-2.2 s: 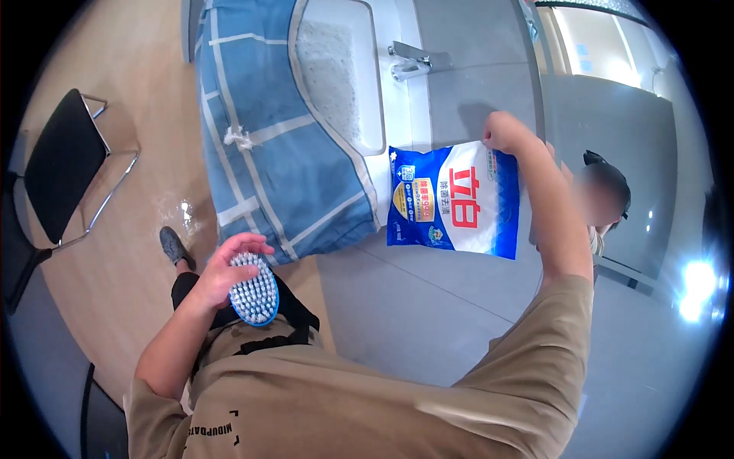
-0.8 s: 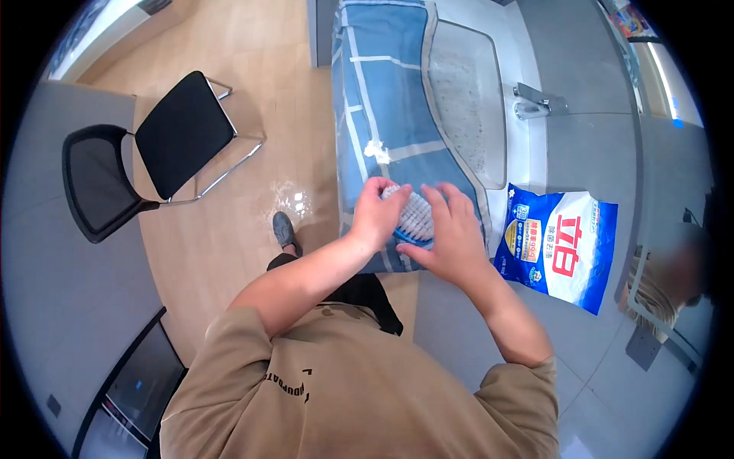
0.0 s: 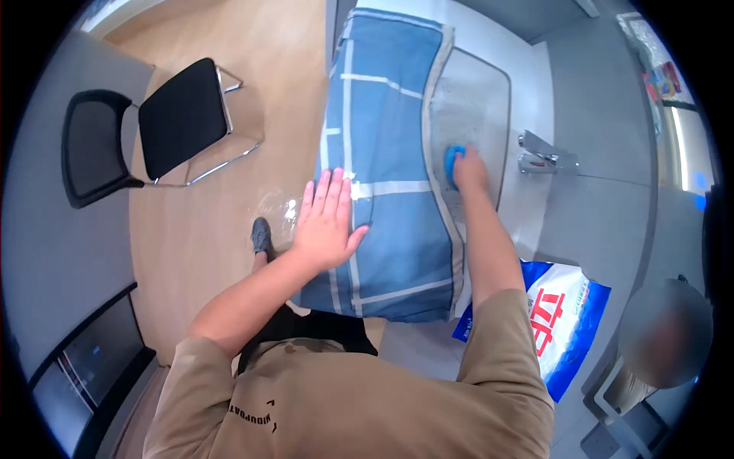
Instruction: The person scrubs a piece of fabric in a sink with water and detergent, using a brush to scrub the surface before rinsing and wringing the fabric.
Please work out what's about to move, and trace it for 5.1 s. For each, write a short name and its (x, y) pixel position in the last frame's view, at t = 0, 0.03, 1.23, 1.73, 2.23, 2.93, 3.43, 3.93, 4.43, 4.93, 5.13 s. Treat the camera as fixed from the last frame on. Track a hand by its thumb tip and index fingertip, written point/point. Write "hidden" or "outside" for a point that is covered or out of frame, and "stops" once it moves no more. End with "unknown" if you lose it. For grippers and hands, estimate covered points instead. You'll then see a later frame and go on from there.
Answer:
blue scrub brush: (455, 165) (456, 165) (351, 217) (351, 214) (357, 203) (349, 156) (353, 238) (353, 188) (358, 170) (355, 243) (356, 173)
blue checked fabric: (388, 178) (388, 178) (379, 167) (376, 170) (379, 166) (370, 184) (382, 173) (393, 179) (392, 197) stops
left hand: (361, 226)/(342, 179) (361, 224)/(342, 177) (366, 306)/(364, 263) (366, 307)/(367, 264) (376, 301)/(373, 259) (313, 179)/(326, 150) (390, 126)/(402, 97) stops
right hand: (451, 157)/(459, 154) (453, 157)/(461, 155) (359, 238)/(335, 208) (360, 227)/(334, 194) (362, 229)/(343, 189) (342, 166)/(355, 149) (337, 223)/(351, 235) (349, 190)/(355, 206) (350, 173)/(356, 191) (361, 223)/(356, 241) (356, 184)/(353, 204)

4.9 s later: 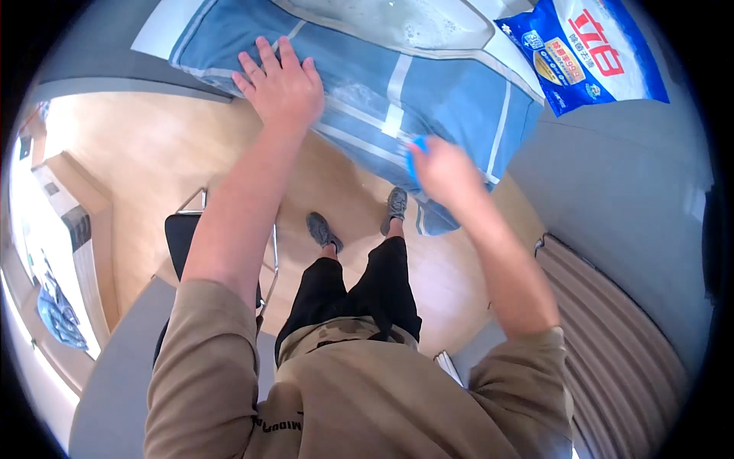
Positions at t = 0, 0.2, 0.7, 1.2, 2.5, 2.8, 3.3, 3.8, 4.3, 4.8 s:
blue scrub brush: (417, 157) (346, 122) (421, 154) (459, 174) (417, 141) (439, 163) (453, 168) (453, 168) (457, 149) (383, 121)
blue checked fabric: (384, 95) (383, 96) (373, 103) (376, 100) (375, 99) (374, 100) (365, 97) (365, 97) (359, 99) (349, 88)
right hand: (402, 143)/(416, 155) (359, 130)/(377, 140) (422, 155)/(438, 165) (437, 166)/(454, 175) (400, 151)/(422, 157) (416, 163)/(438, 167) (401, 54)/(418, 39) (433, 81)/(426, 55) (458, 150)/(459, 130) (396, 139)/(362, 112)

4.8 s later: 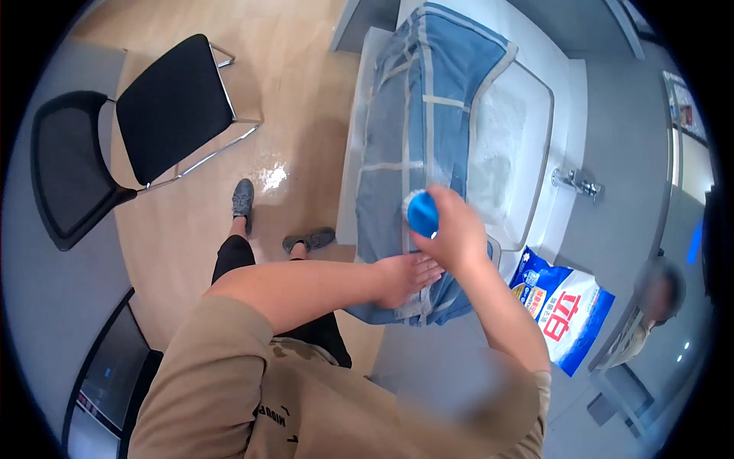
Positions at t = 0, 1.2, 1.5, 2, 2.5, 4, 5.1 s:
blue scrub brush: (422, 215) (422, 177) (431, 42) (421, 122) (425, 105) (422, 86) (407, 288)
blue checked fabric: (419, 166) (416, 157) (425, 167) (420, 170) (416, 166) (437, 176) (416, 174)
left hand: (412, 295)/(438, 272) (420, 292)/(439, 253) (420, 293)/(442, 253) (421, 293)/(441, 253) (410, 286)/(433, 259) (456, 61)/(468, 59) (453, 56)/(466, 52)
right hand: (416, 234)/(428, 197) (419, 190)/(425, 149) (421, 62)/(437, 37) (416, 136)/(429, 104) (425, 99)/(440, 91) (415, 86)/(414, 115) (427, 254)/(414, 279)

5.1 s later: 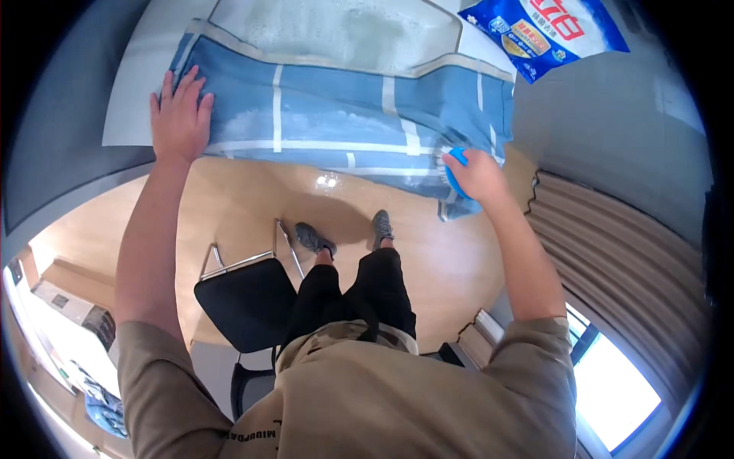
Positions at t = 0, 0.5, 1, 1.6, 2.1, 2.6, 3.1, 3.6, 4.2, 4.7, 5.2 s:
blue scrub brush: (456, 171) (429, 148) (362, 132) (463, 154) (455, 161) (380, 138) (279, 146) (405, 146) (466, 150) (371, 132) (233, 137)
blue checked fabric: (344, 120) (339, 120) (333, 120) (341, 121) (344, 121) (336, 116) (331, 107) (331, 118) (327, 118) (325, 117) (322, 102)
right hand: (429, 152)/(450, 165) (407, 156)/(429, 168) (371, 144)/(396, 150) (429, 152)/(447, 159) (420, 153)/(441, 162) (367, 156)/(389, 161) (303, 165)/(332, 157) (389, 142)/(416, 148) (440, 149)/(459, 156) (362, 151)/(386, 149) (244, 161)/(264, 139)

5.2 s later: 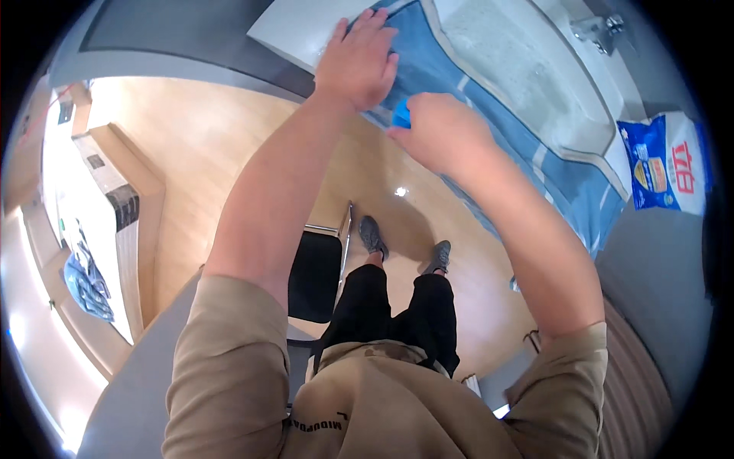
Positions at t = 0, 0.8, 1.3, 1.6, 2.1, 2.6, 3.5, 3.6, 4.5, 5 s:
blue scrub brush: (403, 115) (409, 122) (389, 114) (380, 111) (414, 127) (431, 145) (470, 176) (526, 226) (549, 216) (558, 245)
blue checked fabric: (499, 138) (484, 122) (480, 118) (484, 118) (498, 134) (478, 121) (486, 148) (481, 155) (480, 155) (472, 147)
left hand: (394, 56)/(389, 36) (390, 47)/(383, 17) (382, 40)/(388, 10) (383, 38)/(390, 8) (376, 39)/(383, 5) (374, 39)/(378, 6) (367, 38)/(375, 6) (368, 37)/(377, 4) (361, 33)/(373, 4) (354, 29)/(365, 1)
right hand: (405, 144)/(429, 135) (413, 150)/(435, 139) (386, 131)/(413, 127) (384, 135)/(415, 130) (408, 144)/(435, 148) (425, 158)/(449, 160) (454, 185)/(471, 191) (504, 214)/(517, 217) (531, 219)/(541, 231) (553, 232)/(560, 243)

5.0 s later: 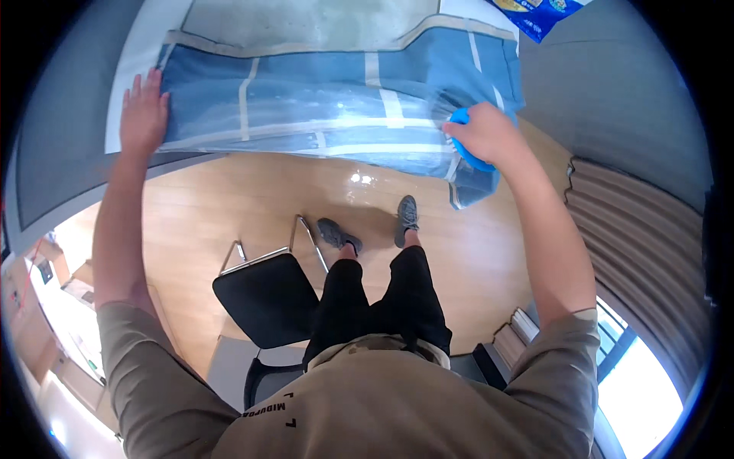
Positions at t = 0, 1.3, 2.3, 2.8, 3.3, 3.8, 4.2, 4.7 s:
blue scrub brush: (466, 138) (446, 135) (473, 144) (463, 137) (575, 116) (513, 68) (518, 62) (540, 45)
blue checked fabric: (327, 106) (362, 117) (364, 118) (386, 106) (366, 95) (373, 105) (390, 106) (404, 98)
left hand: (167, 94)/(160, 70) (353, 121)/(336, 80) (353, 118)/(335, 77) (352, 115)/(328, 72) (494, 148)/(454, 126) (488, 151)/(446, 143) (458, 189)/(452, 179) (469, 183)/(463, 176)
right hand: (446, 128)/(471, 134) (413, 138)/(441, 131) (446, 139)/(473, 138) (460, 154)/(474, 146) (564, 108)/(569, 109) (502, 56)/(483, 30) (499, 51)/(498, 51) (523, 37)/(512, 28)

